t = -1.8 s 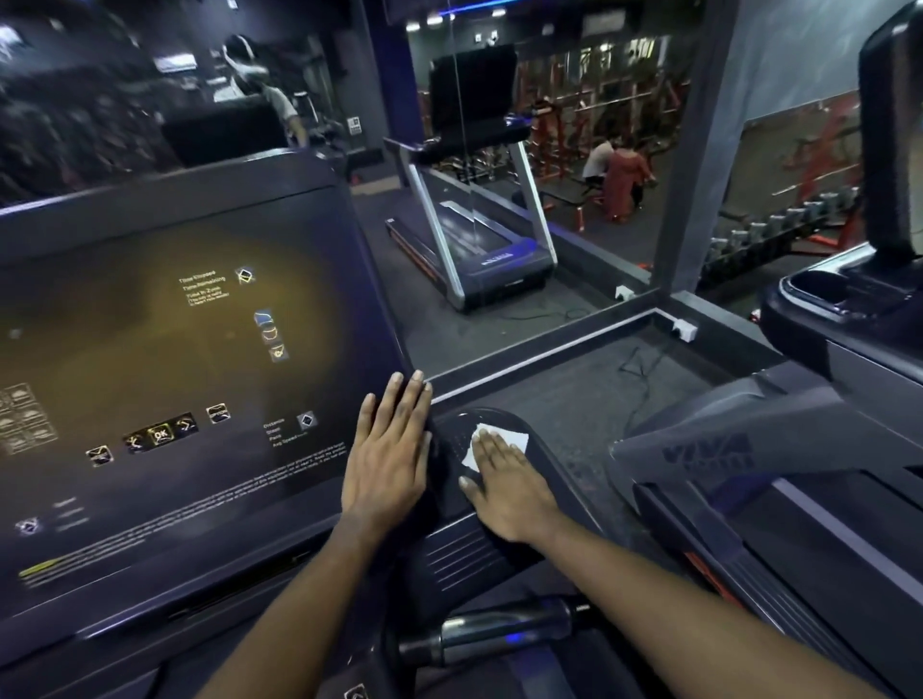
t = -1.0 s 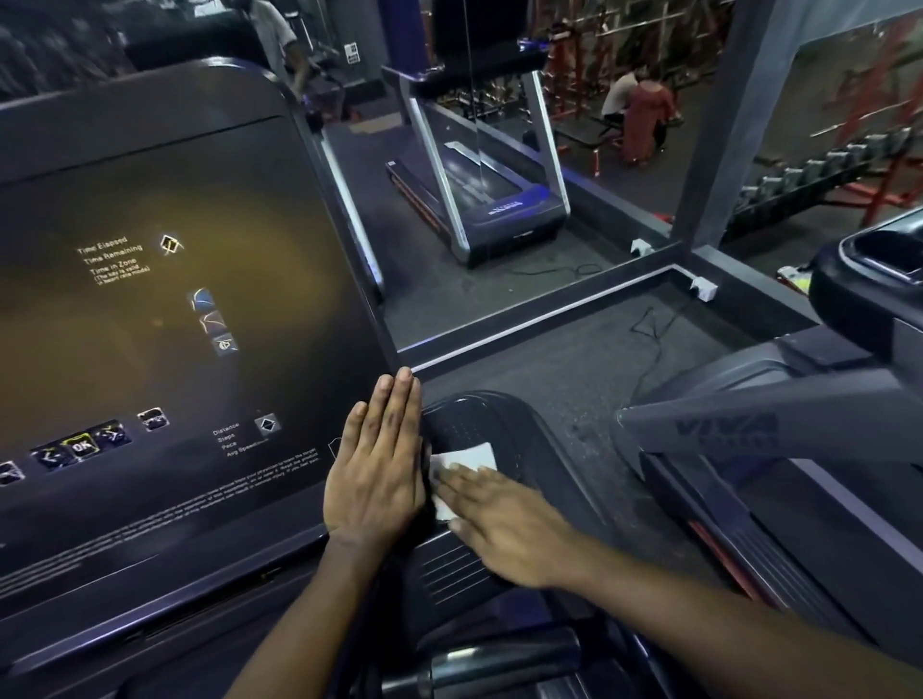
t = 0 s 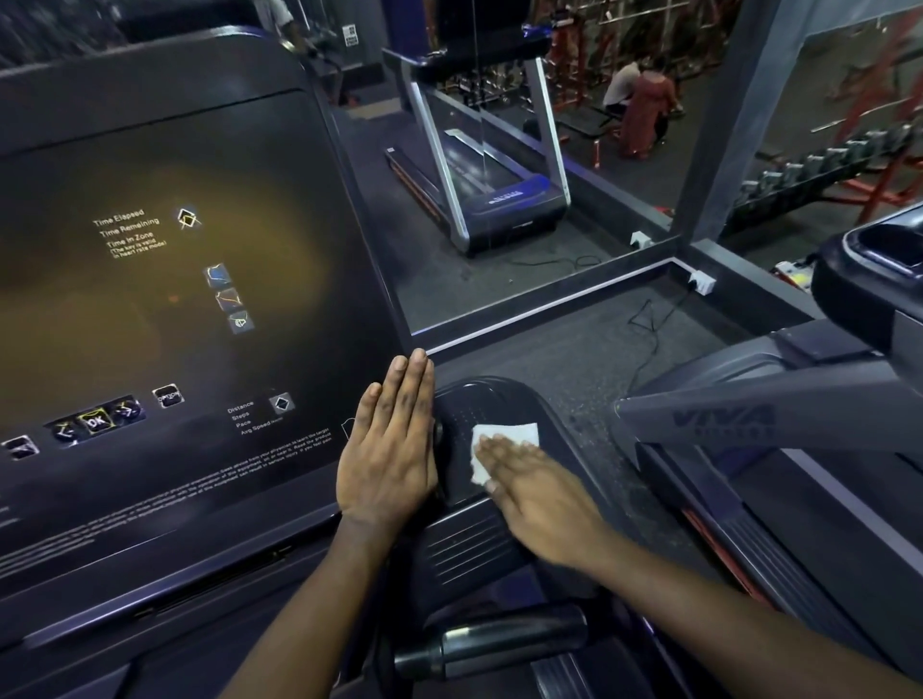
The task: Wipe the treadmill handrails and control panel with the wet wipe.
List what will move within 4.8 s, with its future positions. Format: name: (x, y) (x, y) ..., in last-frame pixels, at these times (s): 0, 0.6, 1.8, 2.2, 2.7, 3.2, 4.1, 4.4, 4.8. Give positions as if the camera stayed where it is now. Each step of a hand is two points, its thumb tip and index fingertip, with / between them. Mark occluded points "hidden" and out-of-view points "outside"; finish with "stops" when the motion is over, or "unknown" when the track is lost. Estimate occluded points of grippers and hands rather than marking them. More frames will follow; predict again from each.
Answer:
white wet wipe: (502, 447) (468, 384) (517, 497) (473, 522) (504, 519) (535, 514) (509, 549) (517, 548) (528, 547)
left hand: (423, 417)/(415, 359) (418, 420)/(415, 359) (417, 425)/(422, 363) (429, 419)/(434, 387) (449, 440)/(439, 417) (472, 453)/(460, 435) (456, 445)/(461, 415) (447, 455)/(445, 423) (455, 462)/(445, 437)
right hand: (491, 477)/(480, 438) (461, 390)/(452, 382) (475, 512)/(518, 471) (420, 527)/(477, 494) (464, 486)/(517, 495) (507, 473)/(552, 496) (480, 501)/(520, 558) (370, 515)/(398, 534) (364, 532)/(398, 544)

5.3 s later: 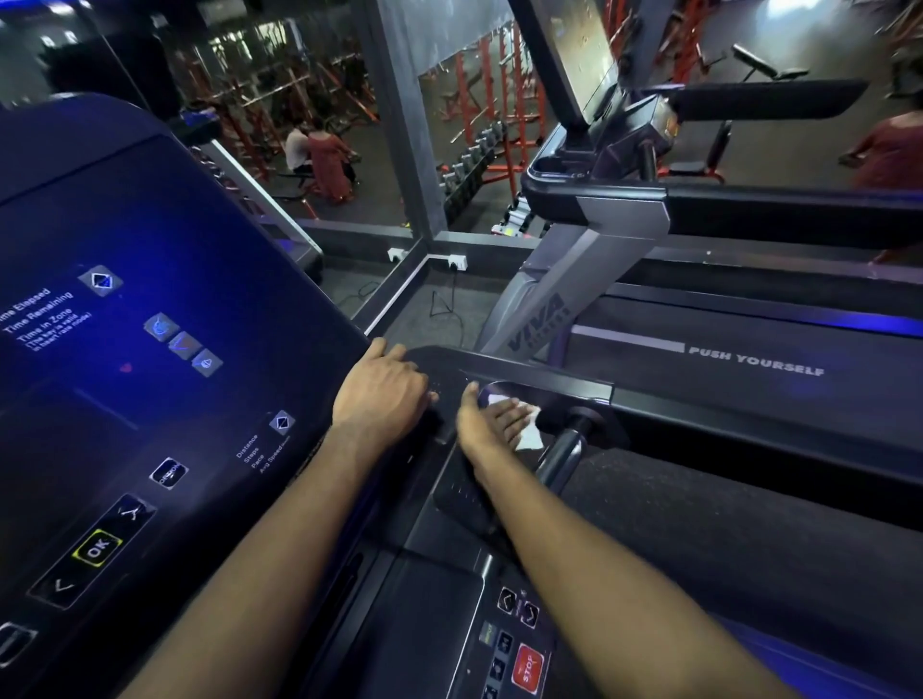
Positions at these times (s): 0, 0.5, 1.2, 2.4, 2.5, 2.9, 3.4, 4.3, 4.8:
white wet wipe: (519, 421) (518, 421) (526, 403) (547, 458) (563, 436) (548, 461) (547, 454) (585, 441) (532, 546)
left hand: (437, 390)/(414, 388) (438, 390)/(414, 392) (437, 383)/(417, 387) (479, 501)/(475, 525) (478, 515)/(470, 524) (471, 509)/(470, 504) (472, 514)/(480, 512) (476, 516)/(478, 518) (475, 515)/(480, 521)
right hand: (466, 388)/(516, 410) (486, 395)/(526, 435) (499, 360)/(537, 401) (575, 500)/(538, 474) (573, 493)/(551, 473) (572, 499)/(538, 463) (585, 473)/(551, 456) (550, 472)/(580, 434) (531, 474)/(494, 503)

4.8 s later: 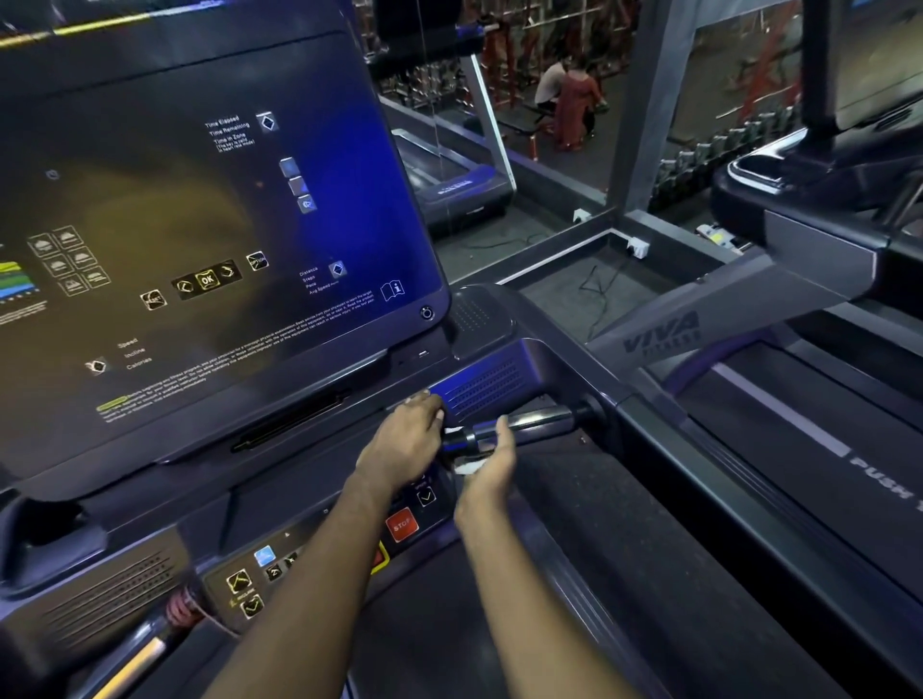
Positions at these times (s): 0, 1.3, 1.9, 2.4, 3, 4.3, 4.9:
white wet wipe: (470, 466) (535, 413) (480, 433) (506, 415) (440, 455) hidden hidden
left hand: (436, 413)/(440, 421) (432, 405)/(445, 407) (430, 405)/(444, 405) (428, 400)/(443, 407) (368, 464)/(385, 458) unknown
right hand: (500, 414)/(464, 420) (484, 410)/(490, 429) (460, 465)/(454, 424) (497, 406)/(513, 424) (462, 474)/(433, 451) unknown

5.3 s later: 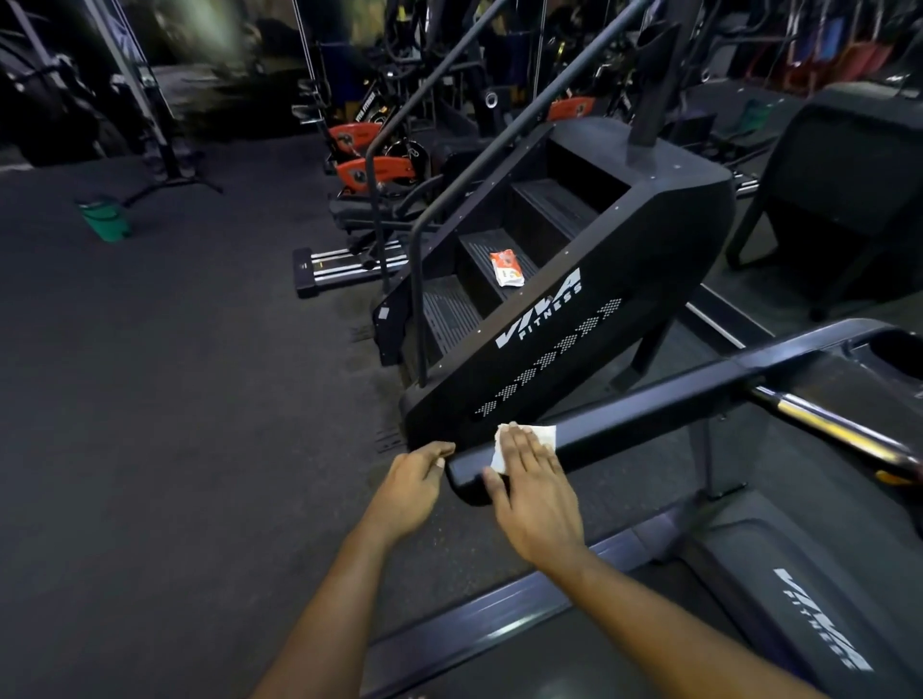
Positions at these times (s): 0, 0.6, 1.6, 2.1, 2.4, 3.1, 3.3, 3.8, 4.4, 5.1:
white wet wipe: (525, 444) (526, 444) (571, 426) (607, 411) (612, 411) (640, 403) (638, 402) (638, 404) (672, 387) (716, 364)
left hand: (436, 457)/(450, 441) (456, 445)/(467, 446) (485, 436)/(492, 436) (485, 432)/(490, 452) (522, 429)/(527, 420) (559, 435)/(547, 408) (560, 433)/(548, 408) (562, 436)/(548, 409) (604, 418)/(599, 385) (613, 414)/(604, 386)
right hand: (480, 475)/(498, 432) (491, 470)/(508, 426) (539, 444)/(552, 411) (575, 427)/(587, 400) (583, 423)/(597, 396) (612, 414)/(623, 387) (604, 413)/(618, 387) (610, 424)/(621, 391) (642, 400)/(655, 373) (673, 357)/(692, 359)

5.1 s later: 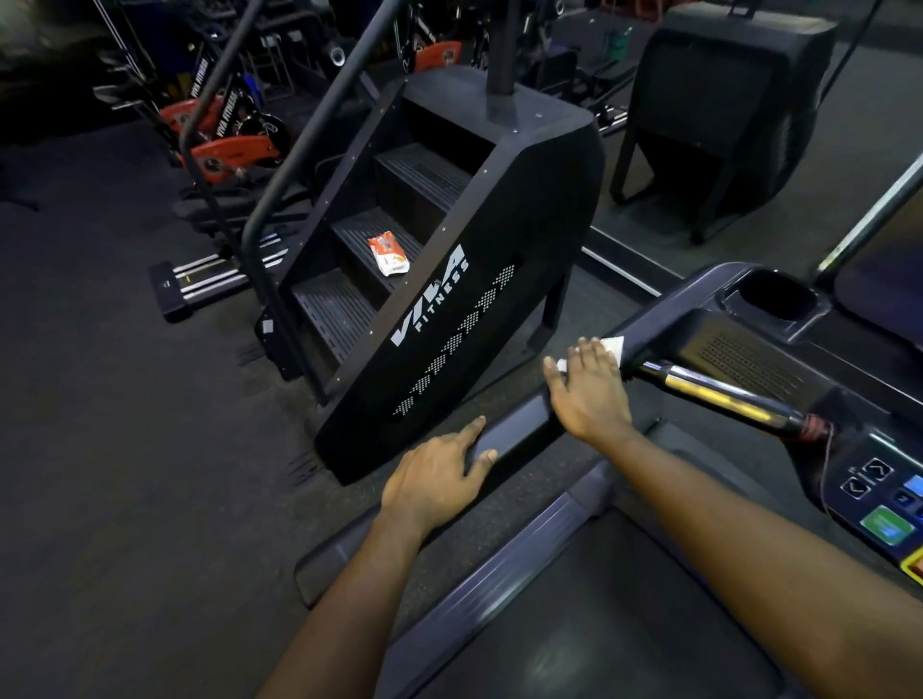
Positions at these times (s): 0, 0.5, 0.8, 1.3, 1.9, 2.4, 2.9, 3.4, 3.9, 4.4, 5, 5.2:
white wet wipe: (596, 353) (592, 351) (583, 369) (608, 382) (593, 381) (605, 387) (612, 394) (586, 405) (553, 411) (585, 399) (546, 436) (561, 425)
right hand: (549, 357)/(573, 347) (551, 359)/(574, 347) (539, 383)/(578, 354) (585, 384)/(596, 380) (575, 382)/(606, 375) (589, 381)/(609, 379) (612, 373)/(598, 384) (571, 403)/(580, 400) (548, 406)/(541, 405) (587, 392)/(591, 395) (545, 432)/(528, 411) (565, 413)/(543, 402)

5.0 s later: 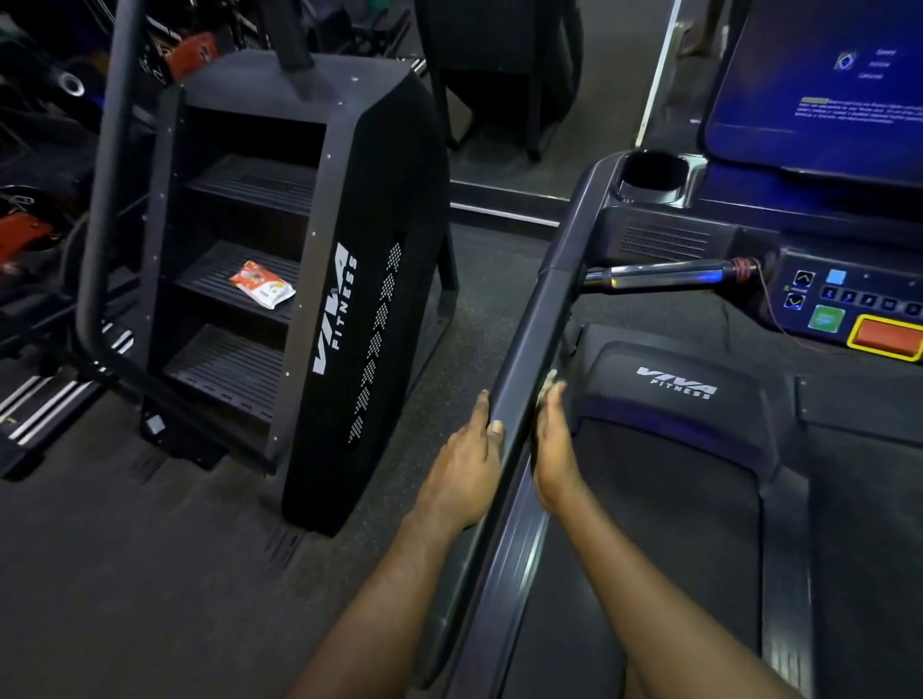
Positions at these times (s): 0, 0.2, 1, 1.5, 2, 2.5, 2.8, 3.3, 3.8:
white wet wipe: (548, 385) (555, 367) (548, 373) (543, 399) (526, 439) (537, 417) (519, 467) (525, 460) (483, 568)
left hand: (499, 421)/(483, 385) (498, 418)/(484, 386) (497, 419)/(483, 388) (496, 418)/(482, 388) (492, 418)/(484, 391) (476, 466)/(476, 422) (457, 515)/(463, 463) stops
right hand: (548, 381)/(517, 370) (558, 354)/(524, 355) (550, 372)/(552, 356) (540, 400)/(517, 383) (521, 451)/(523, 422) (524, 438)/(540, 413) (510, 490)/(521, 455) (531, 461)/(507, 447) (484, 591)/(484, 535)

